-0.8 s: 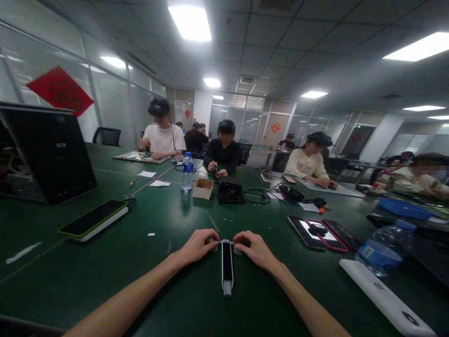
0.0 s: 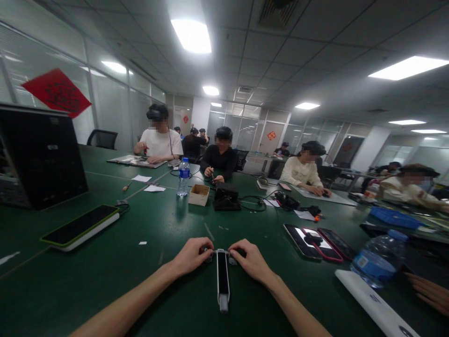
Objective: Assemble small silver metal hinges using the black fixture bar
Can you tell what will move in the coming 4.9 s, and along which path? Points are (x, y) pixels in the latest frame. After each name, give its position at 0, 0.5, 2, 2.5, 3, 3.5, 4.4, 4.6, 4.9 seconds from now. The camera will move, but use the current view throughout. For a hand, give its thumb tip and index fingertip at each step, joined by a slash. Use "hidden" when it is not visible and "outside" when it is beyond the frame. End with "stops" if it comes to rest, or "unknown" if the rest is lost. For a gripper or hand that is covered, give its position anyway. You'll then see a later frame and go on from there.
right hand: (232, 251)/(229, 252) (232, 251)/(230, 252) (256, 213)/(256, 212) (253, 213)/(253, 214) (251, 230)/(251, 230) (253, 238)/(253, 240) (244, 249)/(244, 251) (244, 251)/(245, 251) (247, 245)/(243, 245)

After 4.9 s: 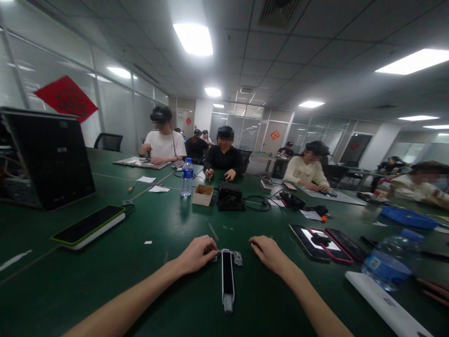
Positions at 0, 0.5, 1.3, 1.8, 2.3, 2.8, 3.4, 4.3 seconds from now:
right hand: (252, 245)/(247, 244) (246, 240)/(243, 243) (248, 246)/(244, 245) (240, 254)/(238, 253) (239, 253)/(237, 253) (239, 250)/(236, 254) (238, 255)/(237, 255) (242, 250)/(237, 253)

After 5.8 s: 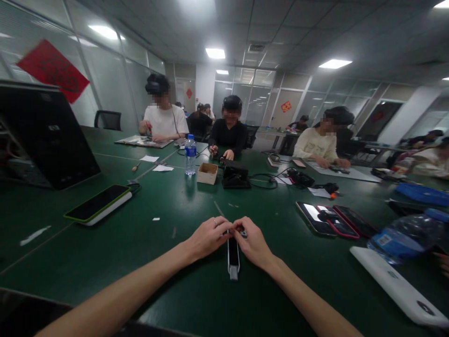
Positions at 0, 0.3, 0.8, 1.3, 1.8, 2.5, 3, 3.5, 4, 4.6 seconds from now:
left hand: (230, 233)/(232, 229) (230, 233)/(232, 230) (222, 228)/(224, 227) (222, 229)/(221, 228) (222, 229)/(221, 228) (223, 229)/(223, 229) (222, 228)/(223, 223) (223, 226)/(222, 222) stops
right hand: (234, 229)/(234, 230) (232, 230)/(232, 232) (239, 227)/(237, 229) (243, 230)/(240, 230) (242, 230)/(240, 230) (242, 230)/(240, 230) (243, 230)/(240, 230) (244, 229)/(241, 224) stops

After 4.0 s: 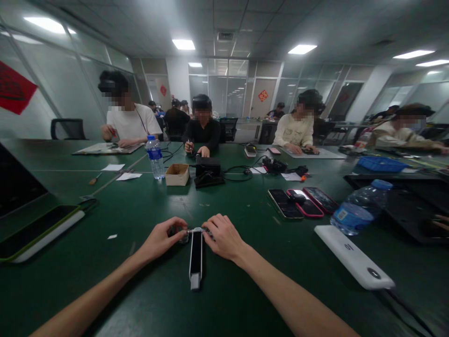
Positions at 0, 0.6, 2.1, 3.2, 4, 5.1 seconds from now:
black and silver fixture bar: (196, 256) (196, 256) (203, 246) hidden hidden hidden
small silver metal hinge: (182, 237) (183, 237) (187, 234) (246, 186) stops
left hand: (186, 232)/(187, 228) (187, 233)/(187, 230) (175, 230)/(182, 227) (178, 232)/(184, 229) (179, 235)/(185, 232) (180, 236)/(186, 233)
right hand: (204, 233)/(203, 229) (205, 231)/(204, 228) (200, 240)/(204, 233) (252, 187)/(248, 182) (252, 187)/(248, 182) (253, 187)/(251, 179)

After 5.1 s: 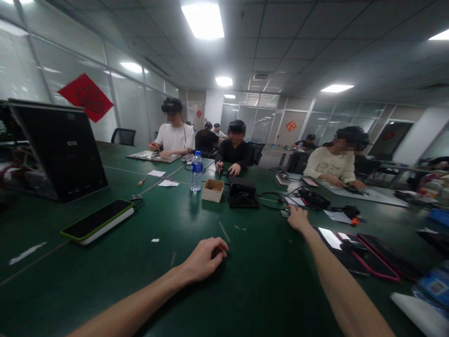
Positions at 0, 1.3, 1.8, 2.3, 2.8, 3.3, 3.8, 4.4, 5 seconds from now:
black and silver fixture bar: hidden (289, 216) (289, 216) (292, 224) (294, 222) (294, 223) (293, 224) (290, 221) (291, 219)
small silver metal hinge: (285, 213) (277, 213) stops
right hand: (291, 216)/(288, 207) (283, 211)/(293, 210) (283, 211)/(291, 211) (283, 210)/(292, 211) (295, 213)/(291, 213) (297, 215)/(292, 212) (295, 213)/(294, 211) (289, 223)/(295, 219) (290, 221)/(295, 224)

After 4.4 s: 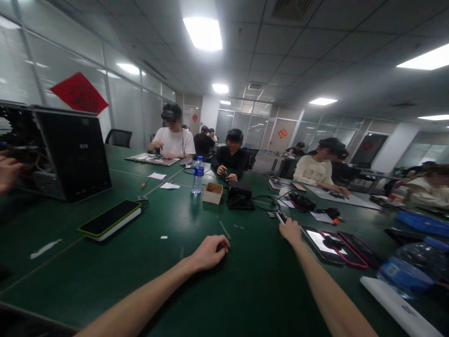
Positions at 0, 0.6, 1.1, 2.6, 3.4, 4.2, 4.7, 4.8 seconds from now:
black and silver fixture bar: (283, 221) (284, 219) (281, 219) (287, 214) (287, 216) (286, 219) (236, 275) (232, 276)
left hand: (224, 250)/(230, 248) (223, 250)/(229, 249) (225, 249)/(230, 249) (224, 249)/(230, 249) (224, 250)/(230, 249) (225, 249)/(231, 248) (234, 250)/(236, 246) (234, 251)/(237, 249)
right hand: (282, 222)/(287, 219) (283, 220)/(287, 224) (280, 220)/(284, 224) (291, 214)/(287, 221) unknown

